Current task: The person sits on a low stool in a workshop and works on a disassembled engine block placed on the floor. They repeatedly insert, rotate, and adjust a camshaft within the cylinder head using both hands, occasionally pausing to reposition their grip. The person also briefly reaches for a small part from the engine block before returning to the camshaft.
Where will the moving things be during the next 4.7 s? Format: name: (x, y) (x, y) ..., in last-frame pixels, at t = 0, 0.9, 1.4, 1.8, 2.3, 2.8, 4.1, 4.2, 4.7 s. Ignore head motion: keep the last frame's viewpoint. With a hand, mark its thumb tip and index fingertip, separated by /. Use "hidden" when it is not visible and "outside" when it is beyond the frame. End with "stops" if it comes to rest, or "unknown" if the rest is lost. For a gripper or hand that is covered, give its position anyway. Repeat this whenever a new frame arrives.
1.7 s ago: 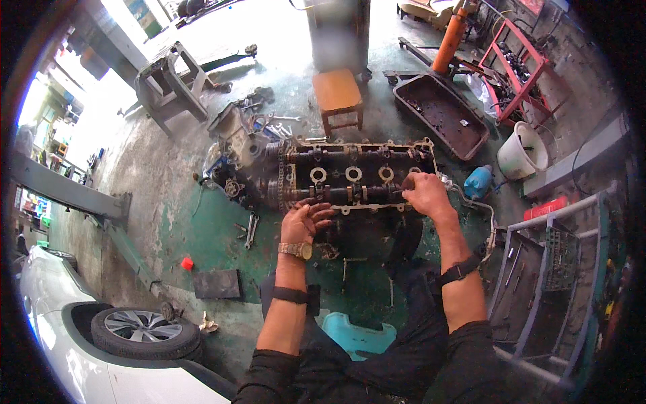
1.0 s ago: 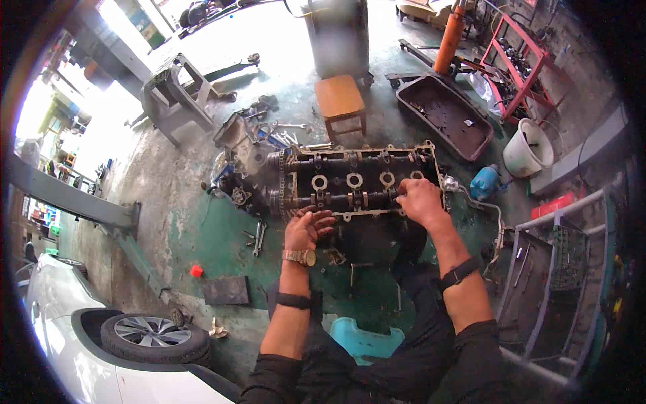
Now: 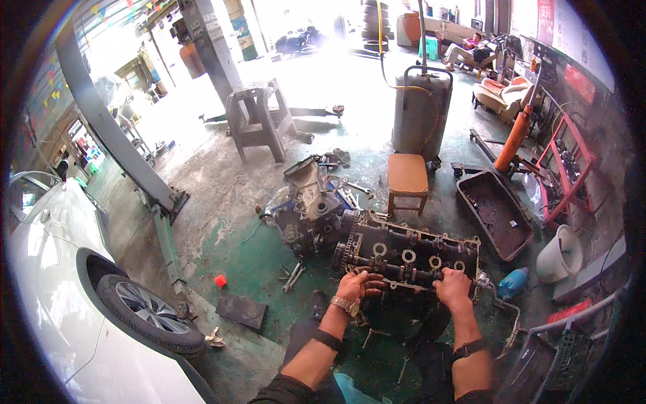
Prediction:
dark metal bolt: hidden hidden hidden hidden hidden hidden (430, 260) (436, 262) (454, 266)
left hand: (365, 271)/(369, 268) (366, 271)/(370, 268) (365, 271)/(370, 269) (366, 272)/(370, 269) (363, 270)/(366, 267) (357, 263)/(368, 267) (354, 262)/(371, 267) (355, 262)/(372, 268) (362, 268)/(369, 268)
right hand: (434, 282)/(445, 279) (434, 279)/(445, 281) (436, 278)/(446, 280) (433, 279)/(445, 280) (433, 278)/(443, 280) (429, 269)/(440, 273) (436, 263)/(440, 258) (441, 263)/(446, 259) (451, 271)/(455, 267)

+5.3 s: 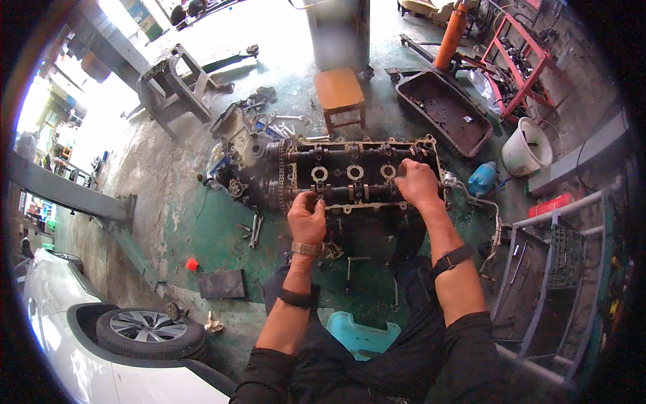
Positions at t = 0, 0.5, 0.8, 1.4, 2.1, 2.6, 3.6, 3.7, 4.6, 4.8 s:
dark metal bolt: (312, 200) (316, 186) (315, 183) (317, 183) (318, 182) (324, 181) (327, 179) (326, 180) (319, 184) (317, 184)
left hand: (323, 201)/(316, 195) (324, 191)/(314, 180) (324, 183)/(313, 179) (322, 183)/(316, 181) (324, 184)/(318, 181) (331, 183)/(323, 180) (331, 182)/(326, 177) (330, 183)/(326, 178) (323, 186)/(319, 181) (324, 186)/(319, 181)
right hand: (401, 180)/(404, 171) (388, 178)/(399, 175) (389, 179)/(399, 174) (389, 178)/(399, 175) (391, 178)/(401, 176) (397, 174)/(408, 169) (401, 174)/(412, 170) (401, 177)/(410, 172) (393, 179)/(403, 174) (393, 178)/(403, 174)

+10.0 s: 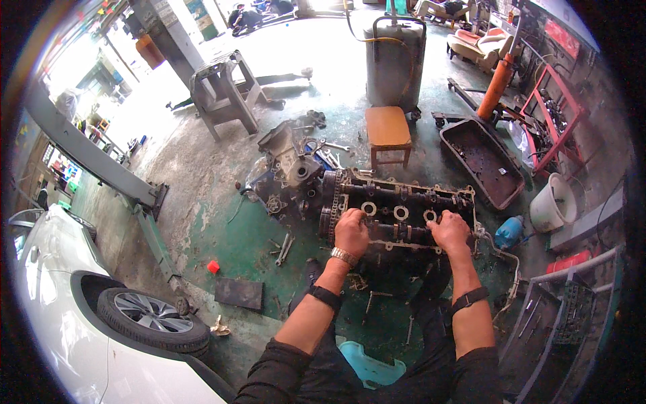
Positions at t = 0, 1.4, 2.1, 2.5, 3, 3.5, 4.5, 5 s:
left hand: (361, 223)/(364, 215) (362, 222)/(365, 215) (362, 220)/(364, 214) (363, 221)/(364, 215) (363, 222)/(365, 214) (381, 223)/(380, 211) (374, 212)/(374, 207) (374, 214)/(375, 210)
right hand: (432, 223)/(444, 221) (432, 224)/(444, 220) (433, 225)/(444, 221) (433, 224)/(443, 222) (439, 219)/(446, 215) (392, 217)/(400, 214) (404, 222)/(413, 221) (402, 222)/(412, 218)

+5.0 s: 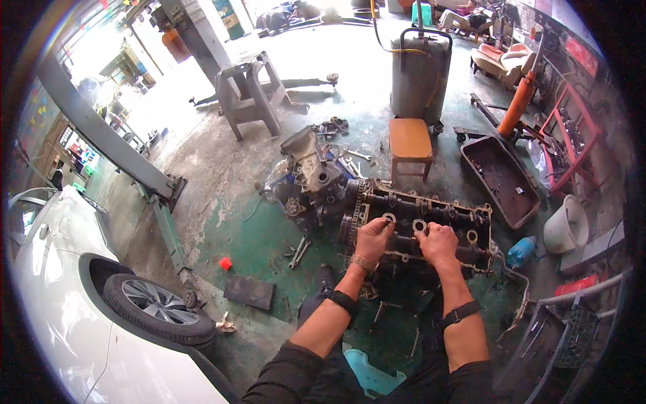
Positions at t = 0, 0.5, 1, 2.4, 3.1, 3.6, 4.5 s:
right hand: (419, 235)/(429, 232) (420, 234)/(429, 232) (421, 233)/(427, 230) (418, 234)/(430, 232) (444, 223)/(453, 218) (472, 235)/(477, 232) (456, 238)/(462, 232)

